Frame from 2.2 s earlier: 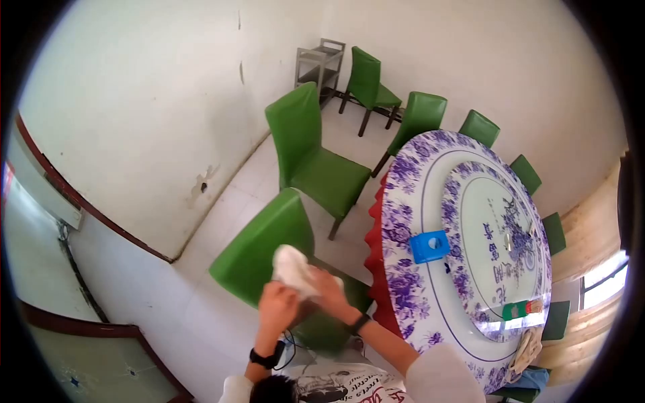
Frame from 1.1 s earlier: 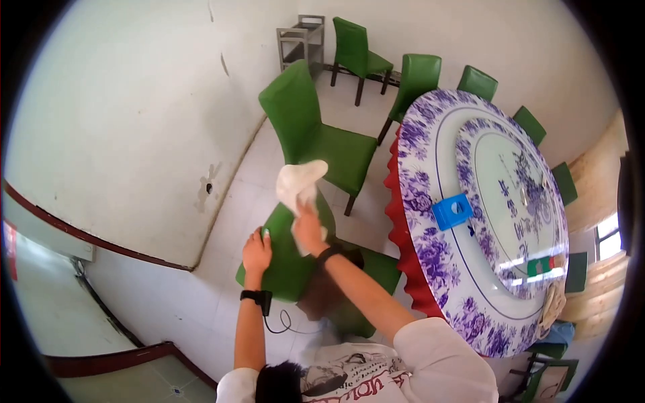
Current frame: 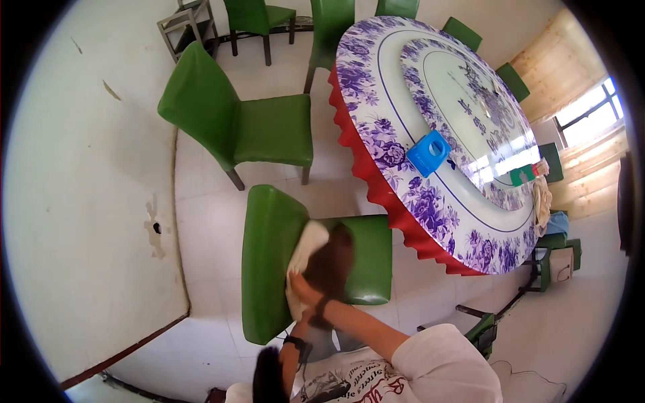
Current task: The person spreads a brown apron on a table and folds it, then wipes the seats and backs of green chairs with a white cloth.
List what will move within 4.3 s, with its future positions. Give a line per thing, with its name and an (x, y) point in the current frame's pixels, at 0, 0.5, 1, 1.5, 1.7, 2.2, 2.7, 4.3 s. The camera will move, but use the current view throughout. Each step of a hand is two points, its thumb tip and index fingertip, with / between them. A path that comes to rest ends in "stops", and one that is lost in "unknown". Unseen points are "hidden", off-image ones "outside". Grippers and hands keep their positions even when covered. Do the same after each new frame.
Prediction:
white cloth: (305, 257) (297, 250) (347, 308) (372, 290) (362, 282) (338, 263) stops
brown apron: (331, 262) (331, 262) (331, 262) (341, 255) (369, 299) (417, 354) (475, 349) (589, 188)
left hand: (316, 302)/(312, 291) (314, 306)/(308, 297) (326, 290)/(327, 293) (358, 282)/(359, 280) (417, 363)/(418, 354) (429, 379)/(433, 364) (488, 365)/(495, 358) (595, 144)/(591, 137)
right hand: (290, 269)/(292, 266) (291, 249)/(287, 243) (363, 310)/(355, 308) (375, 277)/(374, 278) (382, 271)/(370, 273) (457, 360)/(456, 342) (491, 379)/(496, 358) unknown

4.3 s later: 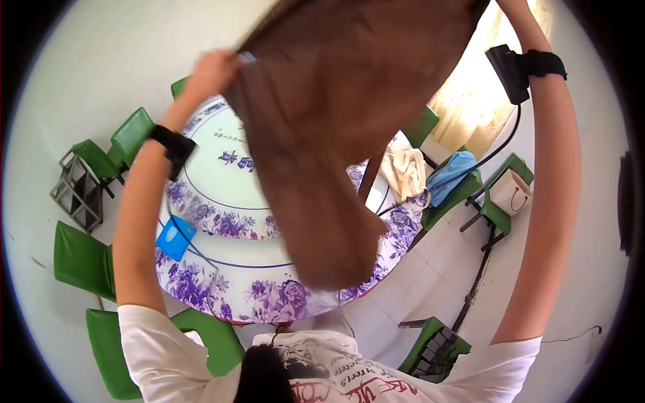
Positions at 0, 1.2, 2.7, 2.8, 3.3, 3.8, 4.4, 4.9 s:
brown apron: (338, 111) (266, 242) (229, 242) (229, 242) (274, 259) (271, 260) (269, 257) (266, 269)
left hand: (240, 62)/(236, 62) (233, 268)/(240, 248) outside (180, 305)/(180, 300) (231, 252)/(230, 252) (256, 273)/(251, 266) (254, 266)/(253, 258) (242, 293)/(238, 273)

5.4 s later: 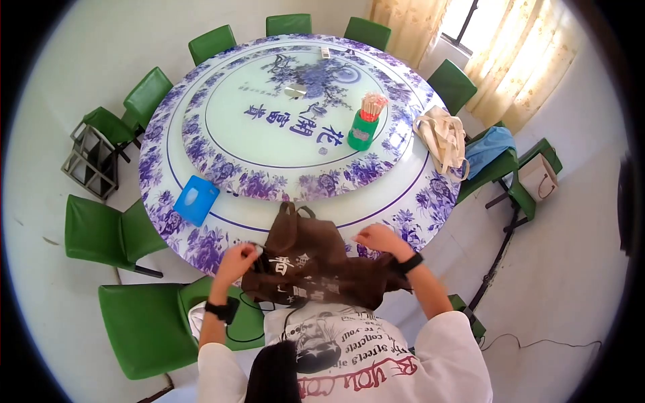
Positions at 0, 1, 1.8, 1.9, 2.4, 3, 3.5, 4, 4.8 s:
brown apron: (314, 264) (318, 270) (334, 238) (329, 210) (312, 222) (312, 221) (307, 223) (304, 213) (309, 234)
left hand: (262, 260)/(257, 251) (222, 263)/(211, 252) (241, 185)/(253, 171) (240, 105)/(241, 91) (283, 258)/(275, 228) (236, 271)/(228, 265) (249, 262)/(237, 252) (258, 284)/(259, 279) (227, 285)/(220, 277)
right hand: (354, 238)/(363, 240) (382, 256)/(385, 237) (402, 173)/(388, 166) (376, 99)/(370, 87) (358, 242)/(364, 216) (402, 243)/(408, 253) (380, 255)/(385, 254) (403, 251)/(397, 246) (417, 284)/(422, 279)

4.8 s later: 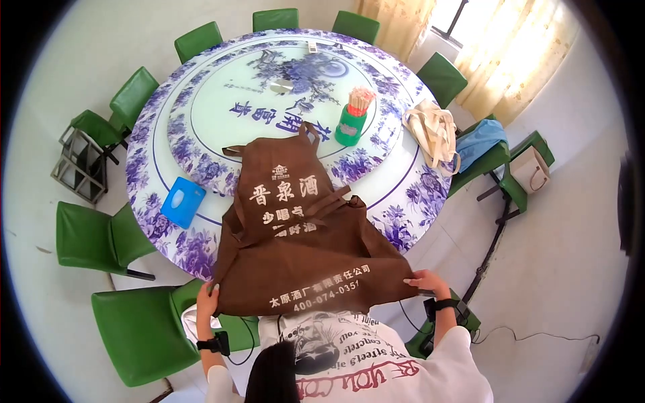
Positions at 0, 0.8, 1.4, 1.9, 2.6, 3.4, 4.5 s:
brown apron: (297, 234) (295, 236) (295, 133) (292, 221) (293, 228) stops
left hand: (217, 288)/(210, 280) (226, 233)/(222, 229) (164, 113)/(158, 106) (226, 285)/(218, 272) (228, 287)/(225, 290) (288, 266)/(283, 243) (221, 280)/(219, 276)
right hand: (409, 281)/(413, 276) (366, 197)/(367, 200) (415, 110)/(421, 97) (379, 261)/(376, 253) (363, 266)/(365, 258) (323, 261)/(321, 238) (372, 262)/(373, 253)

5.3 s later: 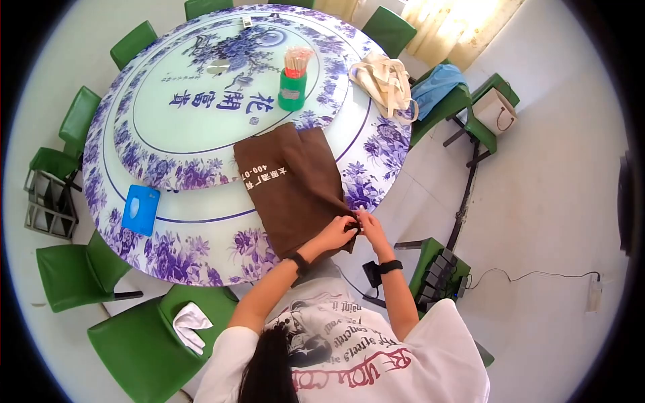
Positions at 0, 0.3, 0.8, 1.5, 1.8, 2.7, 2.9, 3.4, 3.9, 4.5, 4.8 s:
brown apron: (294, 191) (297, 192) (298, 194) (297, 200) (297, 206) (314, 224) (314, 219) (311, 222) (310, 224) (309, 231) (302, 208)
left hand: (351, 228)/(355, 222) (328, 234)/(329, 217) (300, 264)/(304, 237) (286, 270)/(300, 251) (282, 253)/(281, 254) (274, 222)/(272, 207) (273, 210)/(269, 194) (274, 224)/(263, 206) (287, 222)/(278, 199) (287, 223)/(277, 208) (275, 202)/(267, 193)
right hand: (356, 214)/(354, 215) (354, 219)/(358, 223) (348, 216)/(356, 197) (353, 244)/(335, 231) (345, 243)/(337, 231) (355, 214)/(349, 211) (351, 210)/(350, 204) (351, 205)/(356, 217) (312, 222)/(314, 198) (326, 210)/(339, 188) (330, 201)/(328, 181)

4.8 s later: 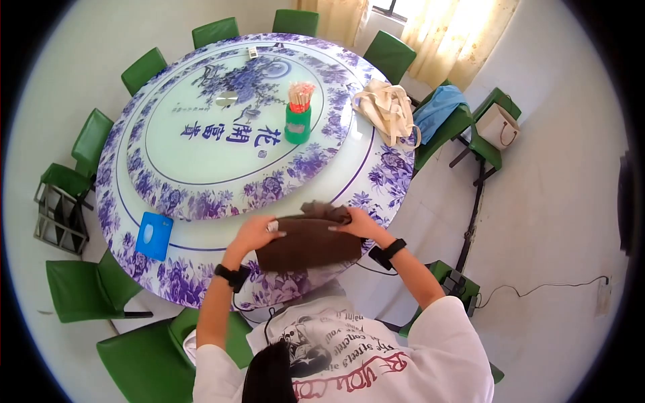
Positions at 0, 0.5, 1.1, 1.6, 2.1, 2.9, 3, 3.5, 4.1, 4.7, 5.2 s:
brown apron: (308, 240) (297, 243) (299, 242) (301, 244) (296, 241) (297, 242) (297, 241) (298, 243) (296, 244) (288, 246) (271, 252)
left hand: (282, 234)/(275, 225) (270, 287)/(275, 270) (287, 273)/(286, 249) (280, 227)/(279, 225) (278, 275)/(279, 271) (303, 282)/(307, 266) (299, 274)/(300, 258) (283, 248)/(268, 228) (265, 249)/(244, 234) (270, 263)/(259, 248) (268, 267)/(260, 257)
right hand: (335, 233)/(333, 214) (343, 274)/(336, 258) (324, 280)/(317, 271) (306, 271)/(292, 267) (331, 242)/(330, 230) (340, 229)/(336, 226) (351, 218)/(353, 211) unknown

